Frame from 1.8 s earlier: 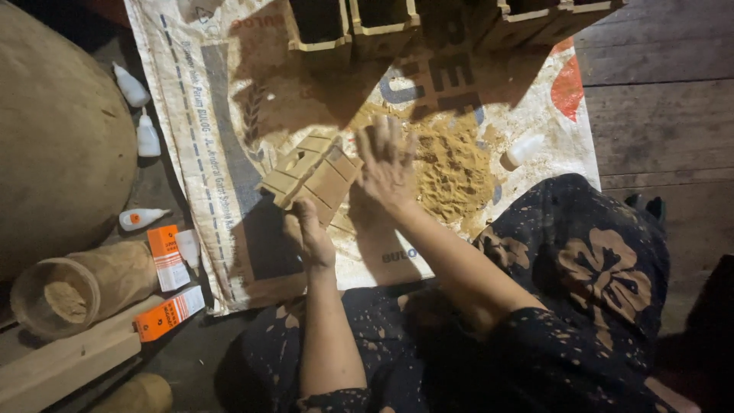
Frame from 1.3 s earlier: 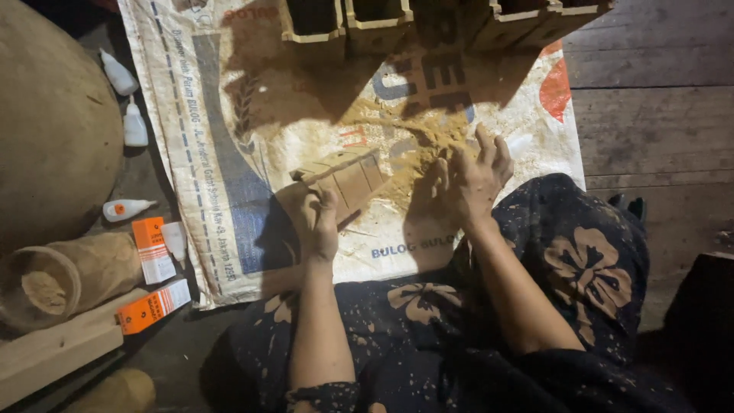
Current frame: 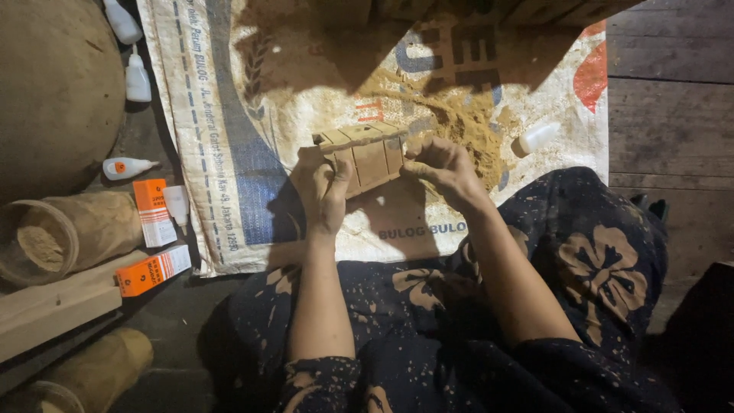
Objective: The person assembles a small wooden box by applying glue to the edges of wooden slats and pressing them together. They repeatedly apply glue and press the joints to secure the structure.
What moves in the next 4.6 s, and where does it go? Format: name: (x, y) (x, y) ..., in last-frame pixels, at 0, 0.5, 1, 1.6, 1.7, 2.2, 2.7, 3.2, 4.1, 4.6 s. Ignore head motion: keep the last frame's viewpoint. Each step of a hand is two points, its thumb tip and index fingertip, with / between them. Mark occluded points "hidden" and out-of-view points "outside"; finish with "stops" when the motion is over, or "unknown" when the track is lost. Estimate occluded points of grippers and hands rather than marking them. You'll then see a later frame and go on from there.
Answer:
left hand: (347, 169)/(348, 180) (343, 169)/(347, 175) (340, 172)/(345, 174) (338, 160)/(347, 160) (342, 162)/(346, 167) (336, 171)/(344, 170) (344, 178)/(339, 160) (338, 179)/(345, 169) (339, 174)/(351, 171) (338, 167)/(353, 166)
right hand: (402, 171)/(407, 156) (404, 179)/(413, 156) (401, 175)/(410, 154) (407, 155)/(418, 132) (425, 146)/(433, 131) (421, 156)/(423, 166) (372, 195)/(380, 170) (382, 196)/(386, 180) (410, 175)/(417, 167) (419, 159)/(425, 172)

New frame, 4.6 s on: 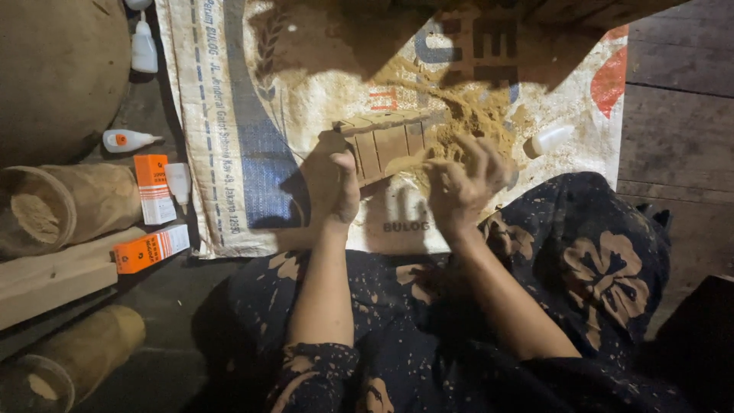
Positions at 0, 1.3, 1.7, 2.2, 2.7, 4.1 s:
left hand: (349, 156)/(362, 156) (336, 151)/(367, 157) (332, 150)/(367, 158) (329, 150)/(367, 159) stops
right hand: (430, 153)/(435, 167) (376, 195)/(378, 178) (380, 199)/(377, 179) (400, 183)/(404, 164) (421, 176)/(431, 164) (464, 137)/(461, 142)

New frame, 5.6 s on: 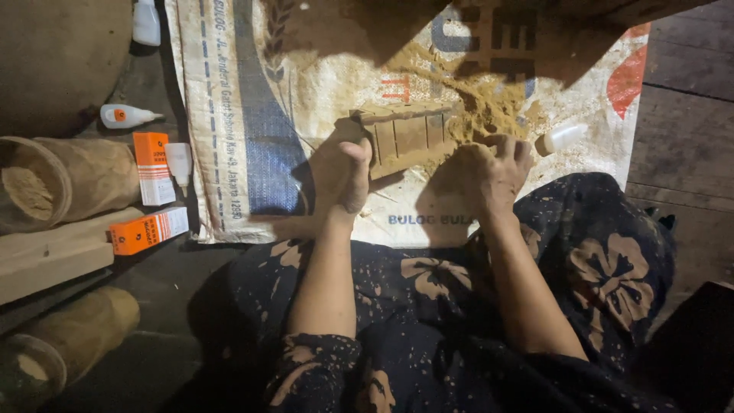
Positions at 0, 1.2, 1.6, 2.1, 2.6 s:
left hand: (340, 132)/(346, 143) (344, 145)/(343, 152) (336, 137)/(334, 144) (333, 136)/(339, 147) (341, 139)/(327, 156)
right hand: (469, 153)/(472, 152) (397, 157)/(413, 148) (394, 157)/(408, 142) (409, 172)/(412, 150) (406, 179)/(407, 155)

